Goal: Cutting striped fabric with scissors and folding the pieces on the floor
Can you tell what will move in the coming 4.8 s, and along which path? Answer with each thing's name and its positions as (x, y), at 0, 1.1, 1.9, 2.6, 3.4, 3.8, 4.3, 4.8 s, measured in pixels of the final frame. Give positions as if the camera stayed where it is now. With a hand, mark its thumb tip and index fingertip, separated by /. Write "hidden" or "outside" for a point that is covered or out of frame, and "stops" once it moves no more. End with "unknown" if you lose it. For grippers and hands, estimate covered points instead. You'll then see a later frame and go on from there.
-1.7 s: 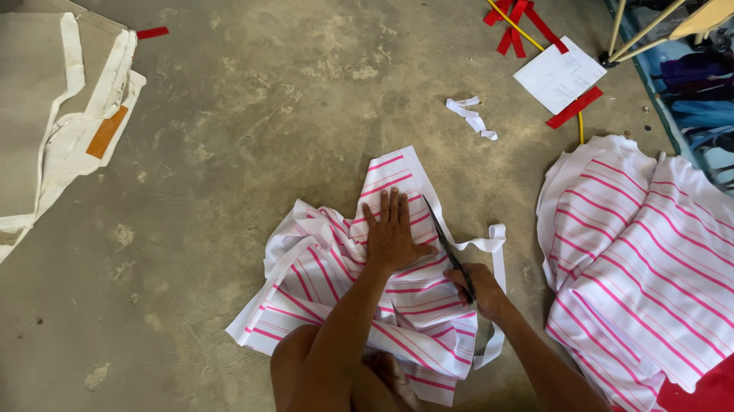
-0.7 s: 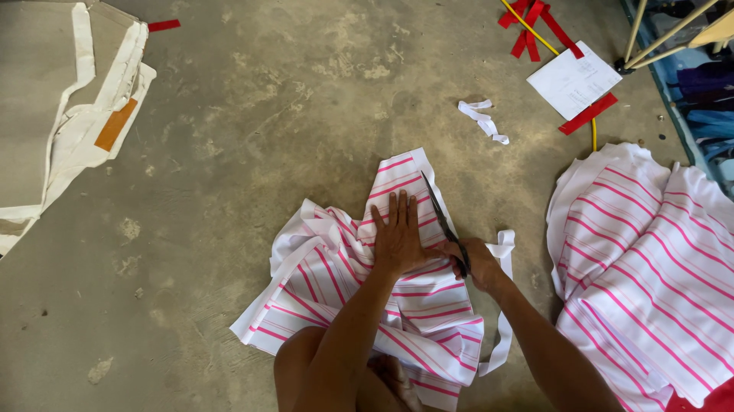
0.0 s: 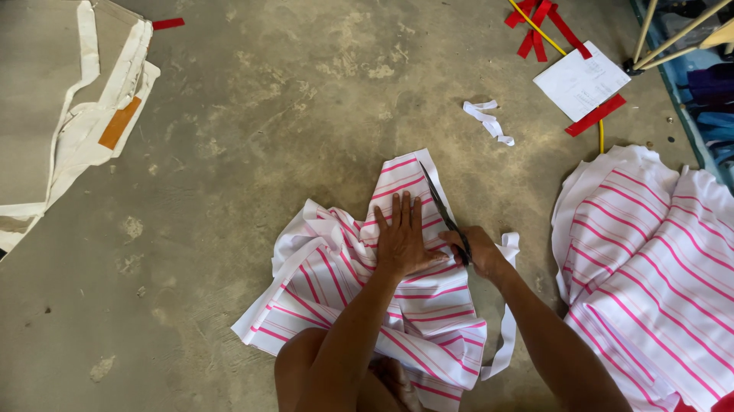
black scissors: (445, 215) (442, 192) (457, 195) (548, 274) (556, 308) stops
pink-striped white fabric piece: (372, 284) (370, 283) (371, 283) (372, 291) (379, 268) (379, 243) (383, 243) (372, 225)
left hand: (447, 260)/(419, 199) (442, 259)/(419, 198) (443, 260)/(421, 200) (440, 300)/(457, 235) (385, 200)/(380, 191) (330, 190)/(328, 188) (292, 186)/(291, 188) (318, 187)/(326, 185)
right hand: (439, 235)/(449, 245) (430, 213)/(440, 222) (442, 216)/(450, 226) (509, 281)/(514, 289) (453, 243)/(449, 251) (404, 306)/(420, 276) (489, 243)/(495, 233) (464, 220)/(462, 223)

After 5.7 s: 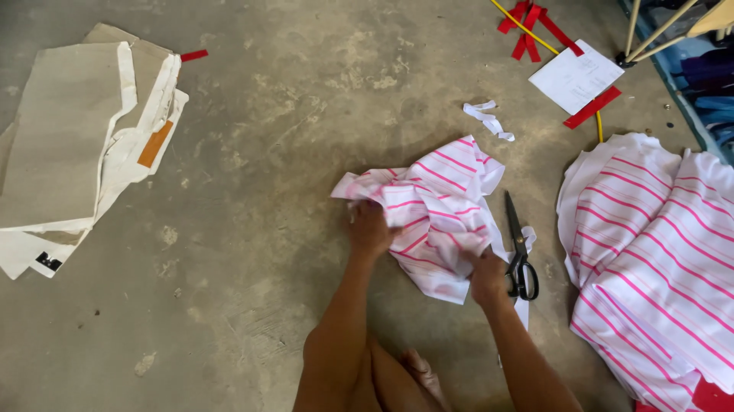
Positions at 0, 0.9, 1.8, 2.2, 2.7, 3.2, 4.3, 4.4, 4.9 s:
black scissors: (518, 246) (518, 246) (518, 246) (518, 246) (518, 246) (518, 246) (542, 223) (542, 230) (550, 258)
pink-striped white fabric piece: (427, 217) (423, 157) (360, 189) (359, 194) (359, 192) (359, 191) (357, 186) (358, 191) (358, 193)
long white fabric strip: (497, 240) (497, 240) (497, 240) (497, 240) (505, 207) (506, 246) stops
left hand: (403, 230)/(374, 205) (334, 180)/(335, 166) (397, 222)/(390, 196) (394, 229)/(370, 192) (442, 241)/(425, 206) (407, 175)/(399, 171) (462, 250)/(455, 196) (463, 263)/(453, 202) (463, 262)/(452, 199)
right hand: (465, 252)/(470, 248) (516, 127)/(520, 119) (448, 256)/(451, 255) (474, 250)/(482, 250) (503, 239)/(501, 221) (451, 297)/(456, 286) (509, 282)/(518, 273) (510, 290)/(522, 275) (521, 301)/(519, 290)

